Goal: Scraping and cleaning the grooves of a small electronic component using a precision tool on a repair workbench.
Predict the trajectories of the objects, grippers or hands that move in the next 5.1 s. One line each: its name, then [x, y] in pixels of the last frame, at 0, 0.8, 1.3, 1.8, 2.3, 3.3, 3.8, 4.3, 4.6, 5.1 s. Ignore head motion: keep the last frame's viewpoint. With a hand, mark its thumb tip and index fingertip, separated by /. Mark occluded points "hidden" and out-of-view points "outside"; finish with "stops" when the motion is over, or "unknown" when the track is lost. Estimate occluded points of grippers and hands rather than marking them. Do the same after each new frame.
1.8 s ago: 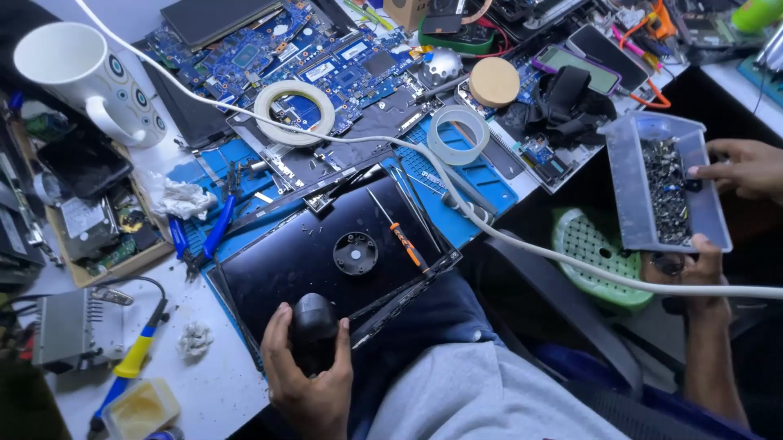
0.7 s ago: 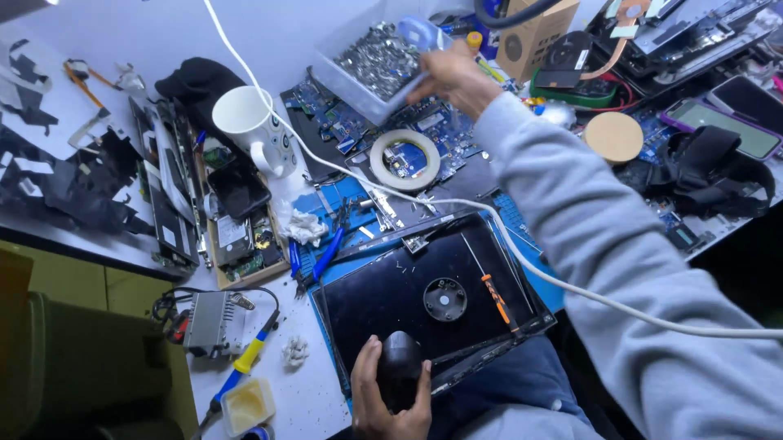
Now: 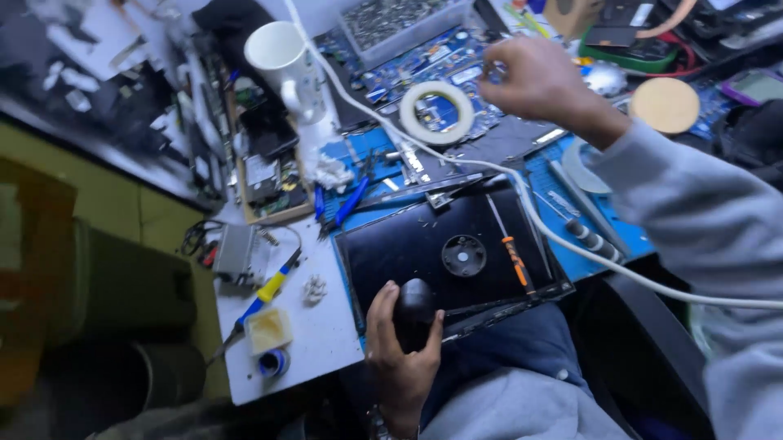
small round black speaker: [415, 310] [430, 277] stops
large crumpled white tissue: [328, 170] [328, 170] [330, 170] [415, 266] [469, 291] [481, 297] [494, 317] [375, 340] [453, 328] [499, 307]
slim silver precision tool: hidden [510, 276] [501, 293] [517, 284] [508, 292] [514, 315] [516, 327] [519, 324] [522, 320] [540, 313]
left hand: [436, 312]/[397, 288] [459, 295]/[409, 246] [344, 202]/[353, 184] [399, 301]/[367, 270] [441, 314]/[432, 299] [495, 326]/[442, 270] [517, 328]/[482, 306] [392, 340]/[363, 337] [458, 335]/[431, 318] [513, 329]/[480, 296]
right hand: [488, 84]/[488, 82] [518, 293]/[493, 259] [516, 305]/[499, 291] [520, 305]/[501, 277] [523, 307]/[501, 291] [526, 331]/[506, 311] [520, 336]/[507, 333] [529, 331]/[524, 340] [532, 325]/[518, 332] [525, 331]/[516, 312]

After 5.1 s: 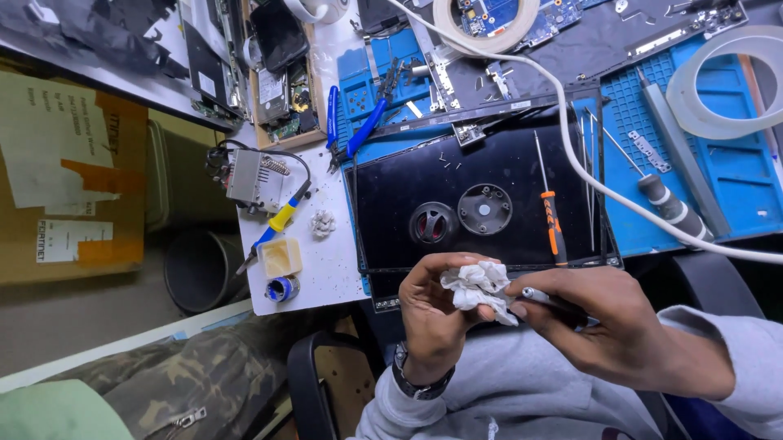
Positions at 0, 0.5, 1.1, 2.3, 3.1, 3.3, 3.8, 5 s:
large crumpled white tissue: [481, 288] [486, 297] [385, 277] [339, 71] stops
slim silver precision tool: [542, 298] [529, 292] [537, 261] [548, 253] [512, 277] [506, 280] stops
left hand: [492, 316]/[472, 266] [507, 296]/[488, 282] [406, 280]/[364, 267] [393, 137]/[356, 77] [448, 276]/[448, 273] [456, 276]/[458, 271] [462, 269]/[463, 270] [465, 270]/[465, 272]
right hand: [517, 314]/[512, 291] [517, 305]/[512, 292] [525, 283]/[535, 293] [532, 269]/[531, 269] [509, 295]/[497, 279] [505, 299]/[490, 279] stops

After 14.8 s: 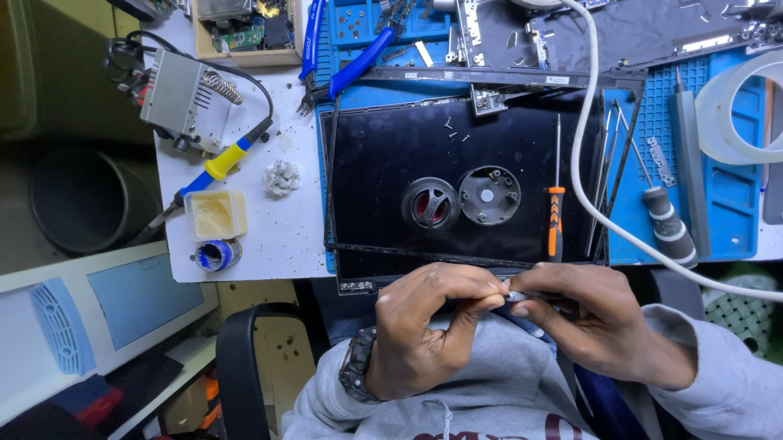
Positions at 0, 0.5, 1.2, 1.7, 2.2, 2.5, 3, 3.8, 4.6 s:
slim silver precision tool: [516, 296] [516, 297] [519, 297] [517, 298] [516, 329] [495, 332] [477, 313] [484, 302] [497, 285]
left hand: [498, 294]/[494, 295] [502, 295]/[495, 297] [503, 292]/[496, 294] [499, 291]/[494, 295] [487, 379]/[484, 372] [485, 373]/[482, 363] [490, 345]/[487, 332] [478, 317]/[485, 323] [485, 285]/[487, 278]
right hand: [517, 314]/[510, 289] [516, 312]/[509, 288] [516, 312]/[513, 285] [517, 315]/[516, 292] [509, 343]/[510, 317] [492, 347]/[498, 315] [508, 353]/[505, 339] [555, 319]/[550, 297] [527, 319]/[527, 276]

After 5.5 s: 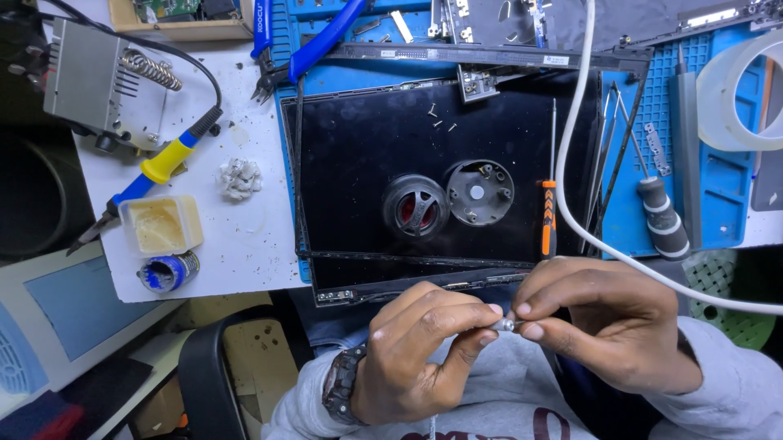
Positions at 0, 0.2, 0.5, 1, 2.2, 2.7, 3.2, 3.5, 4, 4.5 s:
slim silver precision tool: [503, 325] [502, 324] [504, 327] [505, 326] [489, 324] [491, 322] [490, 321] [492, 327] [488, 339] [487, 335]
left hand: [494, 329]/[492, 316] [492, 328]/[492, 314] [493, 330]/[494, 317] [489, 318]/[492, 323] [482, 323]/[476, 320] [480, 317]/[481, 317] [453, 311]/[478, 322] [484, 327]/[482, 323] [496, 349]/[484, 333] [487, 343]/[480, 330]
right hand: [526, 331]/[525, 314] [526, 329]/[524, 314] [523, 329]/[527, 313] [524, 331]/[523, 317] [507, 333]/[511, 326] [511, 325]/[512, 319] [529, 315]/[510, 316] [515, 328]/[518, 321] [517, 337]/[519, 325] [512, 338]/[511, 334]

